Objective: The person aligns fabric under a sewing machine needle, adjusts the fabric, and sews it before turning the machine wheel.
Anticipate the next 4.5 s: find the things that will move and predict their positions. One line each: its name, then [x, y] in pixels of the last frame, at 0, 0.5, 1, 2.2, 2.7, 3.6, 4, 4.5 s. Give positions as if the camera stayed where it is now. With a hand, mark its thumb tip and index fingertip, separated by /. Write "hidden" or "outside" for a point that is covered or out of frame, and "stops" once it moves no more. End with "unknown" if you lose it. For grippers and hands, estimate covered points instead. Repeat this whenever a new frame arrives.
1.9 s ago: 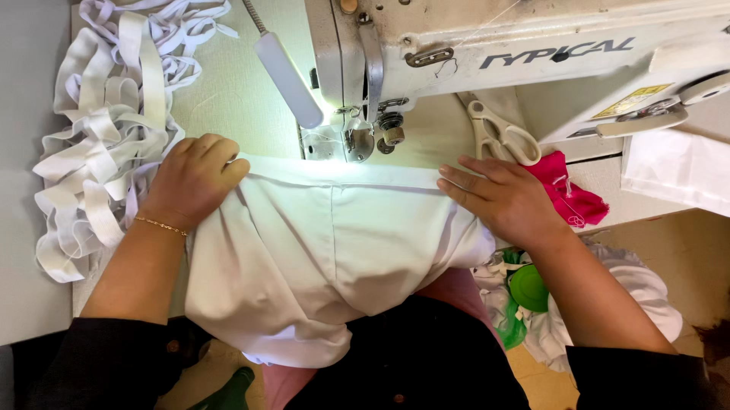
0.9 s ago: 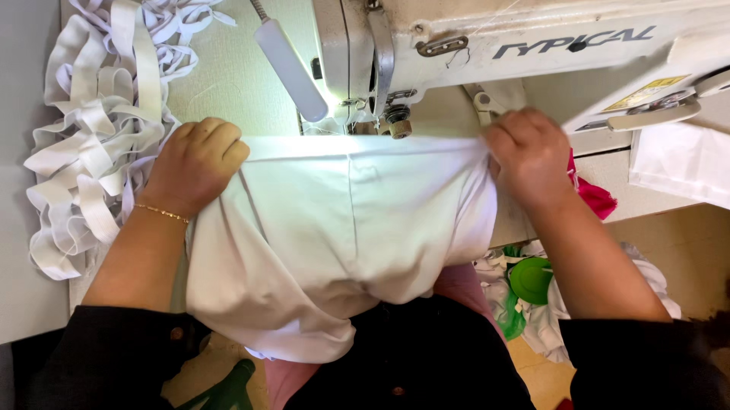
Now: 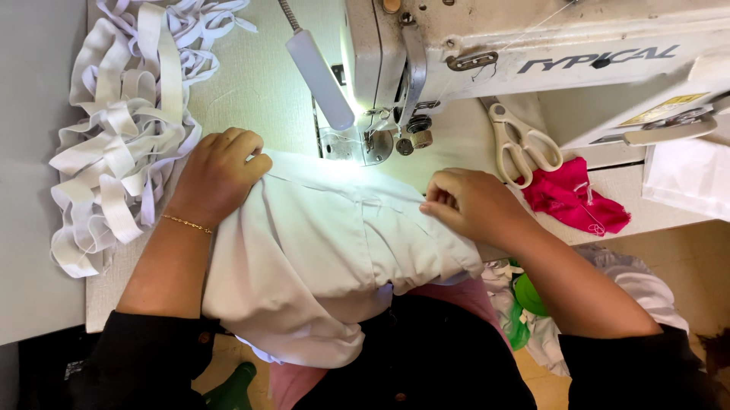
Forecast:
white fabric garment: [328, 251] [343, 248] [345, 247] [338, 248] [340, 245] [205, 199] [189, 177] [184, 183]
left hand: [258, 147]/[252, 170] [265, 153]/[260, 174] [259, 172]/[266, 171] [250, 190]/[254, 172] [327, 368]/[264, 351] [70, 159]/[59, 112] [345, 180]/[347, 140] [340, 203]/[348, 159]
right hand: [426, 211]/[433, 204] [430, 176]/[440, 177] [435, 177]/[441, 180] [423, 184]/[373, 171] [428, 186]/[377, 169] [392, 230]/[370, 184] [391, 230]/[366, 187] [401, 234]/[372, 188]

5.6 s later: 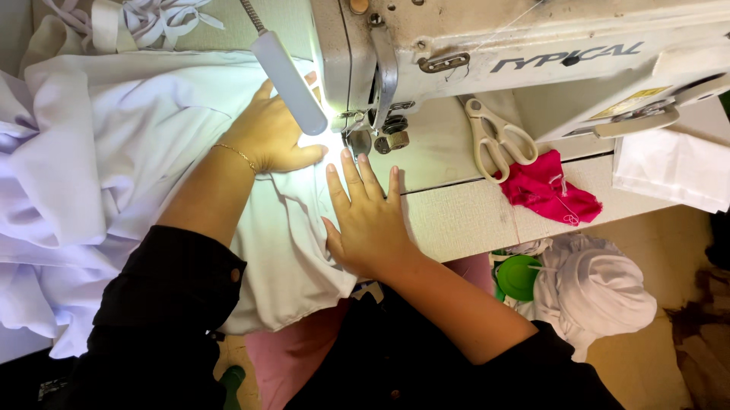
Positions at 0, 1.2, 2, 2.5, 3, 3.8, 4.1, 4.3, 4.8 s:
white fabric garment: [160, 177] [149, 180] [142, 187] [173, 223] [185, 215] [173, 226] [173, 217] [170, 226] [166, 213]
left hand: [327, 151]/[330, 105] [300, 170]/[315, 134] [244, 228]/[243, 209] [228, 185]/[195, 140] [37, 95]/[44, 75] [355, 282]/[367, 276] [378, 317]/[374, 297] [372, 318]/[366, 314] [331, 178]/[330, 144]
right hand: [326, 219]/[331, 168] [311, 219]/[333, 167] [371, 194]/[366, 192] [338, 304]/[316, 273] [392, 397]/[378, 394] [361, 406]/[352, 370] [408, 292]/[406, 284] [397, 299]/[371, 289] [380, 305]/[366, 298]

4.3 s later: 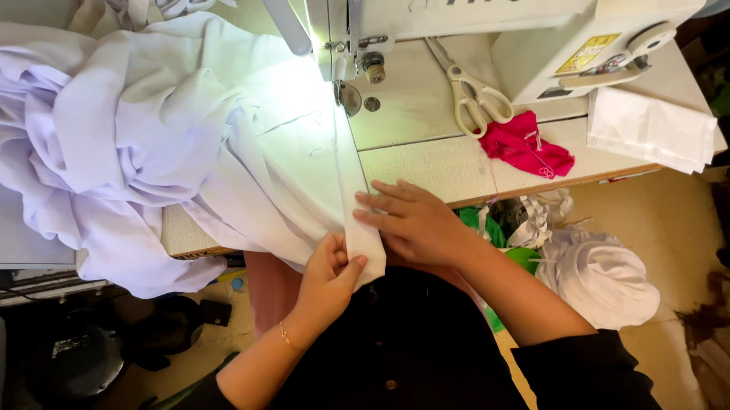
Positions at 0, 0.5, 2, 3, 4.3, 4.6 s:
white fabric garment: [182, 148] [179, 137] [179, 127] [172, 132] stops
left hand: [362, 255]/[357, 252] [325, 124]/[326, 97] [349, 163]/[331, 114] [342, 165]/[331, 111] [351, 175]/[331, 124] [349, 153]/[330, 105]
right hand: [383, 229]/[358, 216] [367, 233]/[354, 227] [358, 249]/[354, 244] [352, 244]/[347, 243] [350, 216]/[344, 211] [347, 198]/[344, 192]

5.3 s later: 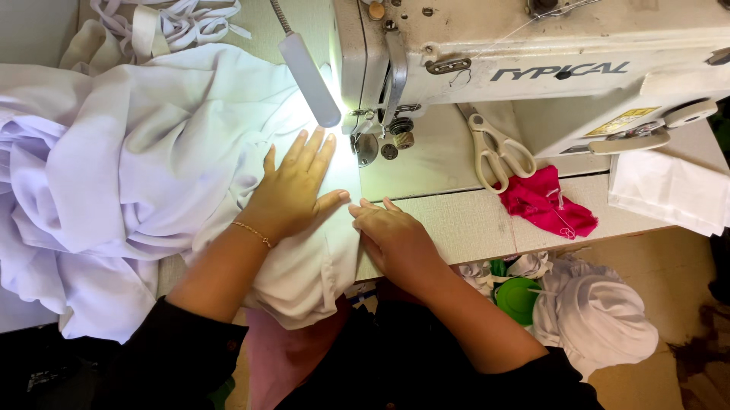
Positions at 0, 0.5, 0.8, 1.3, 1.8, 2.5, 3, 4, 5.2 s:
white fabric garment: [171, 177] [170, 185] [168, 188] [185, 185] [198, 212] [183, 236] [187, 216] [195, 203] [200, 216]
left hand: [348, 192]/[331, 142] [324, 231]/[321, 209] [266, 237]/[258, 231] [233, 265]/[238, 223] [48, 97]/[55, 87] [353, 309]/[336, 306] [355, 302]/[363, 299] [270, 158]/[275, 141] [362, 326]/[342, 300]
right hand: [358, 232]/[354, 227] [374, 250]/[379, 236] [379, 232]/[369, 236] [363, 274]/[354, 240] [402, 263]/[384, 263] [323, 399]/[326, 385] [397, 294]/[385, 294] [367, 315]/[377, 296] [372, 325]/[381, 289]

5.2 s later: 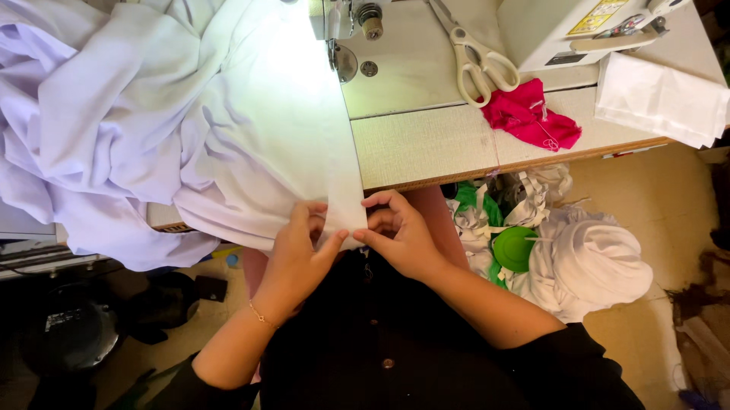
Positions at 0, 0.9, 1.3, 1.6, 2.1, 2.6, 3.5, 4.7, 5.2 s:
white fabric garment: [177, 120] [177, 119] [166, 114] [158, 108] [150, 104] stops
left hand: [344, 234]/[325, 212] [364, 251]/[344, 232] [255, 165]/[234, 122] [327, 175]/[319, 135] [343, 161]/[331, 113] [337, 124]/[326, 78] [325, 161]/[326, 123] [331, 118]/[324, 76] [285, 133]/[284, 87]
right hand: [355, 235]/[363, 203] [369, 224]/[354, 218] [356, 232]/[342, 221] [351, 239]/[336, 227] [351, 237]/[337, 229] [344, 203]/[334, 193] [339, 195]/[329, 188] [341, 144]/[336, 137] [361, 134]/[363, 129]

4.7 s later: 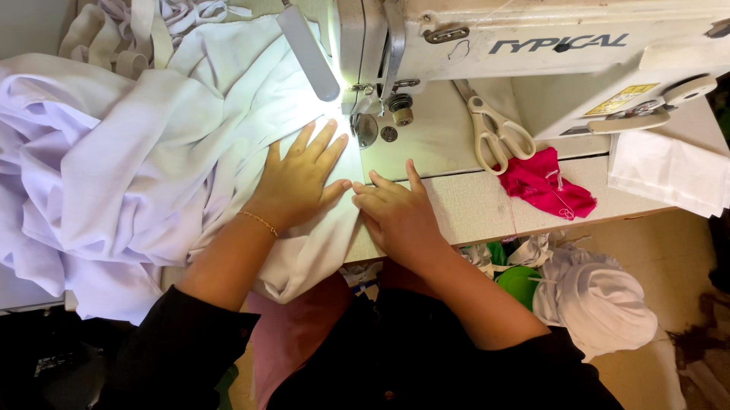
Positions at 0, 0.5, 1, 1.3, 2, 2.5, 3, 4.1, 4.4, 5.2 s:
white fabric garment: [171, 165] [175, 169] [171, 154] [198, 165] [222, 181] [201, 206] [208, 203] [194, 177] [202, 180] [203, 197]
left hand: [350, 181]/[344, 139] [304, 195]/[304, 150] [244, 172]/[249, 180] [261, 238]/[252, 216] [73, 66]/[79, 54] [372, 236]/[339, 239] [376, 289]/[374, 275] [327, 101]/[318, 62] [312, 234]/[278, 166] [356, 272]/[340, 261]
right hand: [359, 207]/[354, 201] [381, 201]/[382, 194] [411, 186]/[408, 191] [416, 165]/[398, 168] [390, 397]/[352, 372] [340, 327]/[382, 333] [391, 265]/[396, 259] [369, 281]/[372, 267] [374, 279]/[379, 267] [363, 294]/[369, 276]

